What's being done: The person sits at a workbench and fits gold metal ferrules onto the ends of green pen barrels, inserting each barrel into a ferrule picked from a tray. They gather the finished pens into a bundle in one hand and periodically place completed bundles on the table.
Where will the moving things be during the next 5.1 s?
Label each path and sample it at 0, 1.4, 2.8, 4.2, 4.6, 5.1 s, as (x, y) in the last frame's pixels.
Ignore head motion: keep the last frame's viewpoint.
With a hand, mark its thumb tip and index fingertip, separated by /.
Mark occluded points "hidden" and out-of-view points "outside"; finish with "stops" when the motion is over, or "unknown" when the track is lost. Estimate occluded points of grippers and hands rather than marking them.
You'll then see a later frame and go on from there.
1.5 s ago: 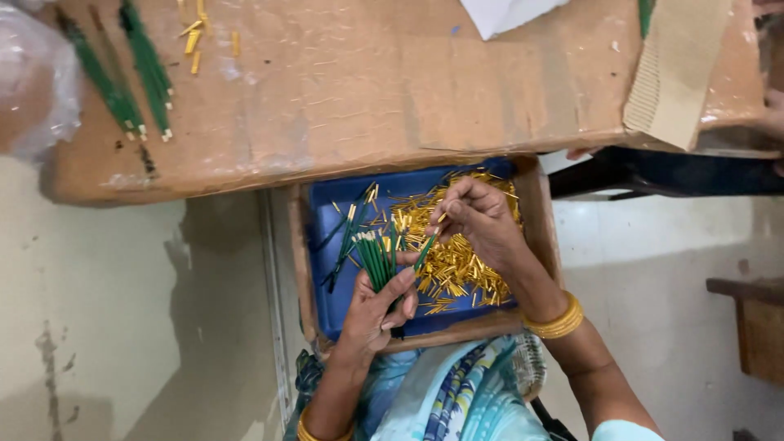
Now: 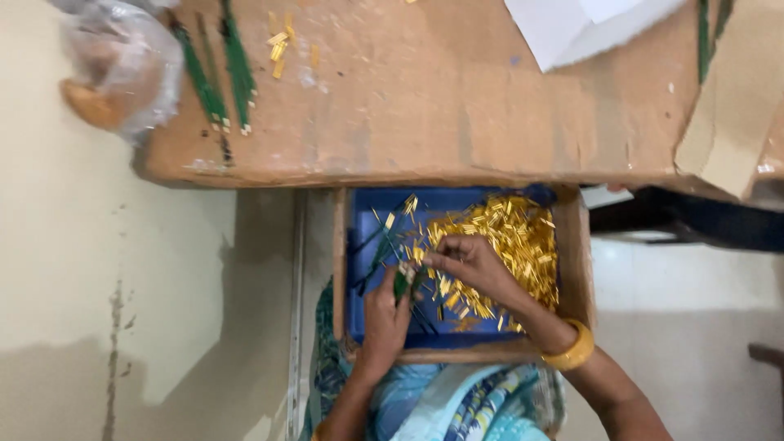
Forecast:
bundle of green pen barrels: (403, 282) (411, 260) (418, 260) (386, 281) (393, 275) (391, 263)
gold metal ferrule: hidden hidden hidden outside (440, 47) (462, 124)
left hand: (408, 278)/(410, 263) (435, 269)/(446, 255) (445, 265)/(455, 256) (393, 281)/(397, 275) (397, 285)/(405, 276) (411, 275)/(410, 252)
right hand: (428, 259)/(434, 265) (497, 206)/(494, 202) (501, 212)/(482, 219) (449, 226)/(444, 209) (429, 16)/outside (471, 109)/(464, 113)

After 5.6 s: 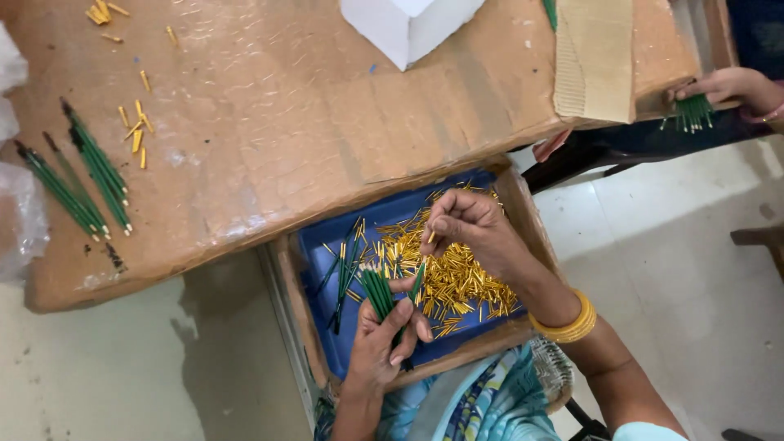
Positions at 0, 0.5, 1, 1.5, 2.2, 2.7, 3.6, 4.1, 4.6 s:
bundle of green pen barrels: (379, 294) (384, 289) (394, 301) (395, 305) (389, 293) (328, 300) (350, 297) stops
gold metal ferrule: (431, 236) (435, 255) hidden hidden hidden hidden hidden hidden hidden
gold metal ferrule: hidden hidden hidden hidden (445, 219) (342, 170) (167, 87) (192, 68) (220, 47)
green pen barrel: (416, 283) (426, 275) (433, 277) (439, 278) (426, 270) hidden hidden hidden hidden
left hand: (400, 302)/(413, 280) (414, 297)/(422, 281) (421, 305)/(416, 282) (422, 310)/(418, 290) (412, 291)/(420, 274) (344, 293)/(346, 278) (361, 292)/(367, 275) stops
right hand: (439, 216)/(437, 221) (441, 235)/(443, 240) (439, 242)/(440, 245) (450, 257)/(455, 261) (454, 206)/(449, 212) (296, 118)/(296, 114) (169, 81)/(158, 81) (232, 40)/(227, 48) (252, 40)/(246, 43)

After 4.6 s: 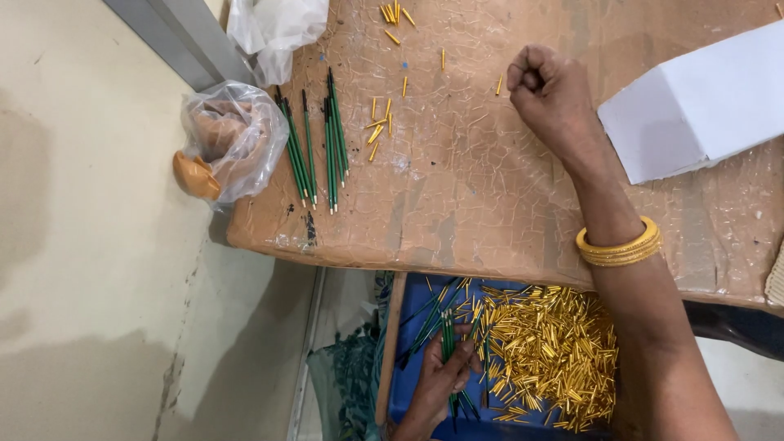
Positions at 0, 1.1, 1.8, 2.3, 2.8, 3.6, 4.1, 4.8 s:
bundle of green pen barrels: (448, 341) (445, 341) (480, 358) (492, 360) (486, 358) (512, 369) (492, 353) (492, 359)
gold metal ferrule: hidden hidden (556, 316) (572, 332) (564, 336) hidden hidden hidden
green pen barrel: hidden hidden (525, 348) (544, 357) (539, 358) (544, 336) (535, 350) (525, 336)
left hand: (465, 342)/(470, 328) (464, 344)/(469, 329) (504, 365)/(515, 351) (516, 367)/(534, 361) (513, 372)/(522, 363) (526, 359)/(534, 346) (515, 365)/(527, 350) (517, 358)/(518, 334)
right hand: (517, 87)/(513, 88) (409, 110)/(409, 97) (571, 304)/(568, 301) (591, 315)/(584, 317) (580, 325)/(579, 325) (559, 319)/(567, 325) (561, 319)/(562, 320) (551, 308)/(553, 312)

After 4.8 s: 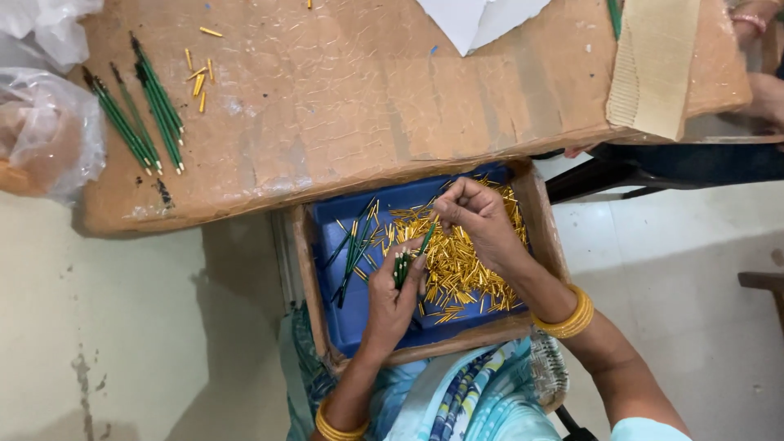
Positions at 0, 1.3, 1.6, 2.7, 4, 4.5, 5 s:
bundle of green pen barrels: (402, 268) (387, 278) (378, 276) (430, 245) (442, 243) (448, 264) (441, 247)
gold metal ferrule: (309, 4) (309, 4) (351, 47) (507, 204) hidden hidden hidden
left hand: (423, 260)/(423, 239) (393, 289)/(398, 278) (386, 287)/(394, 276) (456, 259)/(469, 240) (463, 259)/(478, 241) (469, 253)/(469, 237) (469, 251)/(477, 237)
right hand: (443, 204)/(448, 207) (357, 31)/(342, 22) (354, 0)/outside (512, 188)/(504, 190) (499, 204)/(502, 199) (496, 205)/(499, 211) (511, 199)/(511, 202)

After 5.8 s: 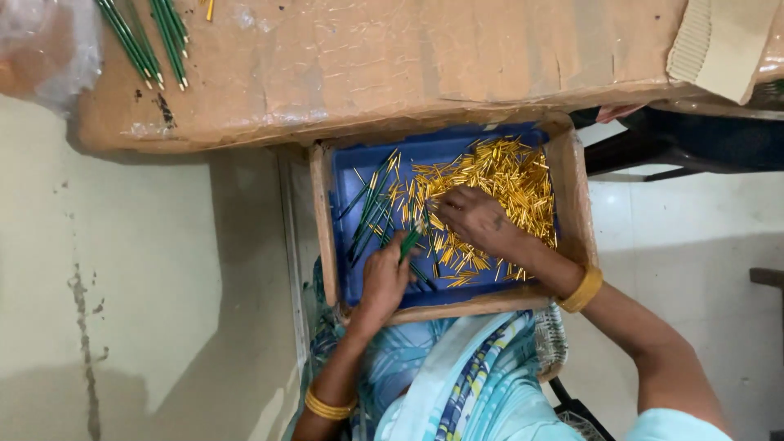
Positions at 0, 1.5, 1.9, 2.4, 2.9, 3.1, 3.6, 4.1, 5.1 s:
bundle of green pen barrels: (409, 243) (402, 244) (403, 245) (425, 246) (382, 235) (383, 250) (403, 235) (424, 237) (388, 241)
left hand: (400, 253)/(408, 231) (423, 258)/(438, 249) (428, 259)/(441, 248) (427, 251)/(430, 235) (392, 250)/(399, 240) (403, 261)/(399, 241) (420, 249)/(434, 237) (431, 243)/(433, 231) (400, 253)/(397, 239)
right hand: (449, 221)/(442, 208) (470, 196)/(465, 201) (477, 196)/(469, 204) (452, 202)/(455, 209) (429, 170)/(427, 163) (441, 186)/(444, 179) (467, 193)/(462, 196) (455, 198)/(455, 203) (457, 174)/(454, 153)

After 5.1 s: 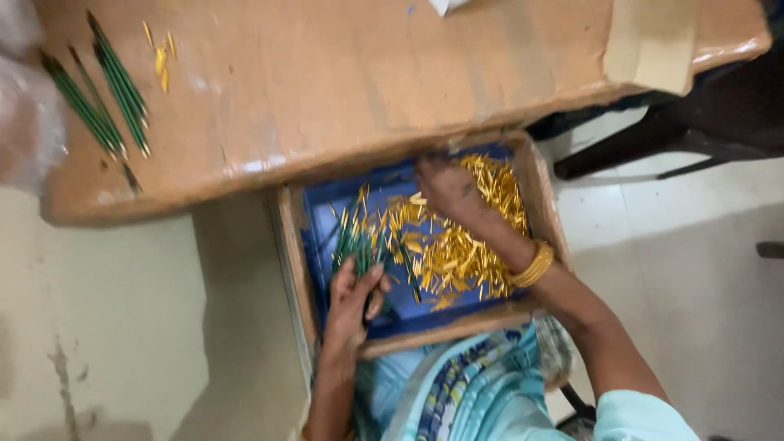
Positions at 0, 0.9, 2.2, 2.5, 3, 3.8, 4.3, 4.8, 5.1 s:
bundle of green pen barrels: (365, 257) (399, 262) (357, 270) (383, 266) (401, 266) (368, 271) (373, 269) (380, 268) (381, 264)
left hand: (377, 268)/(374, 255) (410, 270)/(425, 262) (366, 282)/(373, 272) (391, 275)/(390, 255) (411, 277)/(420, 269) (366, 284)/(374, 270) (375, 282)/(377, 263) (382, 283)/(397, 275) (392, 278)/(398, 273)
right hand: (428, 186)/(423, 167) (461, 185)/(455, 191) (412, 189)/(409, 181) (417, 197)/(418, 195) (440, 223)/(441, 227) (401, 193)/(393, 184) (407, 196)/(400, 189) (407, 225)/(405, 230) (408, 231)/(409, 235)

